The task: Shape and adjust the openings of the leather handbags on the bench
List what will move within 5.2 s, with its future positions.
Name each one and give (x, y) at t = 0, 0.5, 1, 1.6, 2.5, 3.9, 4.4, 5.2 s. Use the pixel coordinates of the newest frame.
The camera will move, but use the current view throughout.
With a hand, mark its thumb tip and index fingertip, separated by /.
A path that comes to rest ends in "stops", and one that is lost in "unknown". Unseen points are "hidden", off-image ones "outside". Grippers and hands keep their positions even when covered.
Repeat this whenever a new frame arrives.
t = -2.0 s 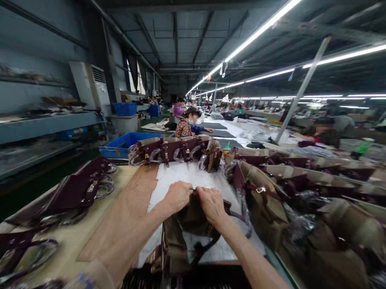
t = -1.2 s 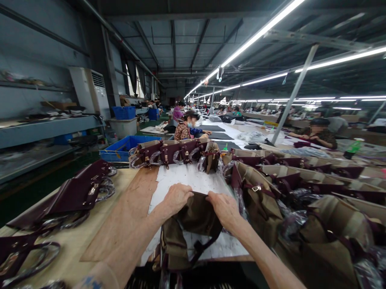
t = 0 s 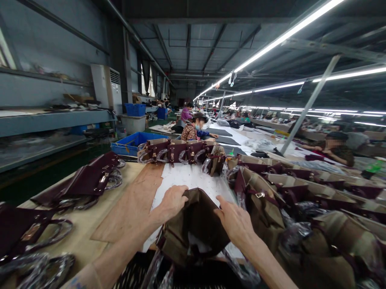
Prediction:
olive and burgundy handbag: (194, 226) (196, 225) (198, 223) (203, 215) (204, 221) (202, 221) (205, 221) (206, 223)
left hand: (185, 200)/(188, 196) (189, 191)/(189, 199) (192, 189)/(191, 194) (180, 185)/(181, 189) (184, 196)/(189, 195) (184, 198)/(188, 190) (184, 197)/(189, 187) (192, 194)/(196, 193)
right hand: (218, 210)/(217, 203) (197, 191)/(193, 194) (197, 192)/(194, 191) (210, 185)/(212, 188) (214, 198)/(210, 191) (199, 192)/(195, 192) (198, 199)/(195, 202) (201, 198)/(197, 201)

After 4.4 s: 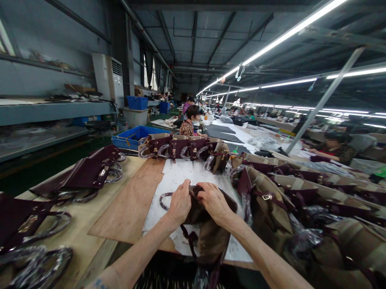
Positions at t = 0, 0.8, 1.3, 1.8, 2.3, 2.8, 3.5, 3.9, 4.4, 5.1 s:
left hand: (186, 196)/(191, 186) (195, 194)/(200, 193) (198, 194)/(199, 198) (196, 195)/(198, 200) (196, 194)/(197, 200) (200, 196)/(199, 203) (199, 195)/(200, 197) (198, 186)/(199, 186) (191, 201)/(197, 198) (194, 195)/(197, 198)
right hand: (201, 199)/(198, 202) (204, 199)/(201, 202) (206, 201)/(201, 206) (207, 200)/(202, 203) (205, 202)/(202, 206) (205, 202)/(201, 206) (206, 203)/(202, 207) (204, 203)/(202, 205) (206, 199)/(202, 202) (202, 194)/(197, 192)

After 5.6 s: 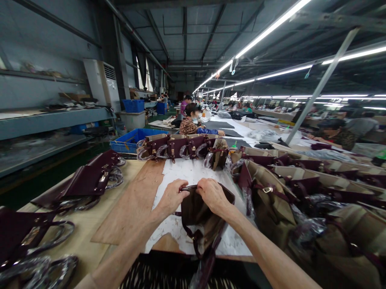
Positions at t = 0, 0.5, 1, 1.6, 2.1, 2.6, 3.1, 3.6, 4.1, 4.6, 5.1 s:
olive and burgundy handbag: (205, 220) (205, 221) (204, 220) (204, 220) (206, 225) (212, 229) (196, 225) (190, 229) (192, 232) (193, 234) (196, 235)
left hand: (186, 193)/(189, 188) (189, 190)/(192, 192) (193, 192)/(194, 193) (190, 192)/(193, 194) (199, 197)/(198, 198) (194, 199)/(196, 203) (170, 204)/(174, 204) (173, 206)/(177, 205) (173, 206)/(177, 207) stops

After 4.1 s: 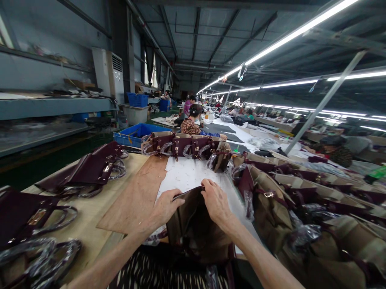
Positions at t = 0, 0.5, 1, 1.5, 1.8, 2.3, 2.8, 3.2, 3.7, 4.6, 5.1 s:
olive and burgundy handbag: (199, 226) (200, 228) (202, 229) (202, 227) (205, 228) (206, 229) (207, 228) (208, 226) (208, 227) (210, 221) (209, 225)
left hand: (182, 200)/(185, 202) (183, 201)/(185, 204) (184, 201)/(186, 204) (182, 200)/(185, 200) (188, 202)/(188, 201) (190, 199)/(190, 201) (194, 196)/(191, 198) (195, 193)/(194, 195) (198, 189)/(198, 192) (205, 190)/(208, 193) (205, 191)/(207, 194)
right hand: (206, 193)/(200, 188) (205, 192)/(199, 190) (205, 192)/(200, 193) (204, 201)/(202, 204) (206, 194)/(205, 196) (208, 193)/(207, 196) (209, 192)/(208, 195) (208, 191)/(208, 194) (210, 192)/(208, 189) (227, 194)/(223, 198) (215, 197)/(213, 194)

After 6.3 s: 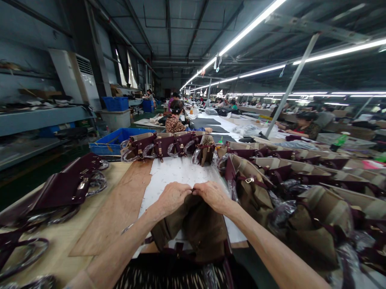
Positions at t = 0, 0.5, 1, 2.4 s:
olive and burgundy handbag: (193, 226) (190, 225) (188, 226) (196, 252)
left hand: (189, 192)/(189, 197) (177, 196)/(178, 203) (157, 206)/(161, 204) (158, 239)/(164, 235)
right hand: (195, 192)/(195, 196) (193, 190)/(197, 196) (192, 190)/(195, 195) (188, 219)/(176, 217)

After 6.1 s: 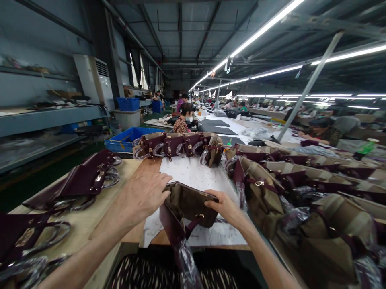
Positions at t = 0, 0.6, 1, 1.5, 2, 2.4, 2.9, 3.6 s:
olive and burgundy handbag: (186, 212) (189, 217) (192, 218) (191, 217) (190, 218) (189, 215) (187, 209) (188, 209)
right hand: (208, 205)/(202, 199) (209, 206)/(203, 197) (210, 206)/(204, 199) (211, 206)/(206, 202) (209, 204)/(205, 200) (208, 199)/(206, 201) (208, 196)/(207, 202) (207, 196)/(206, 200)

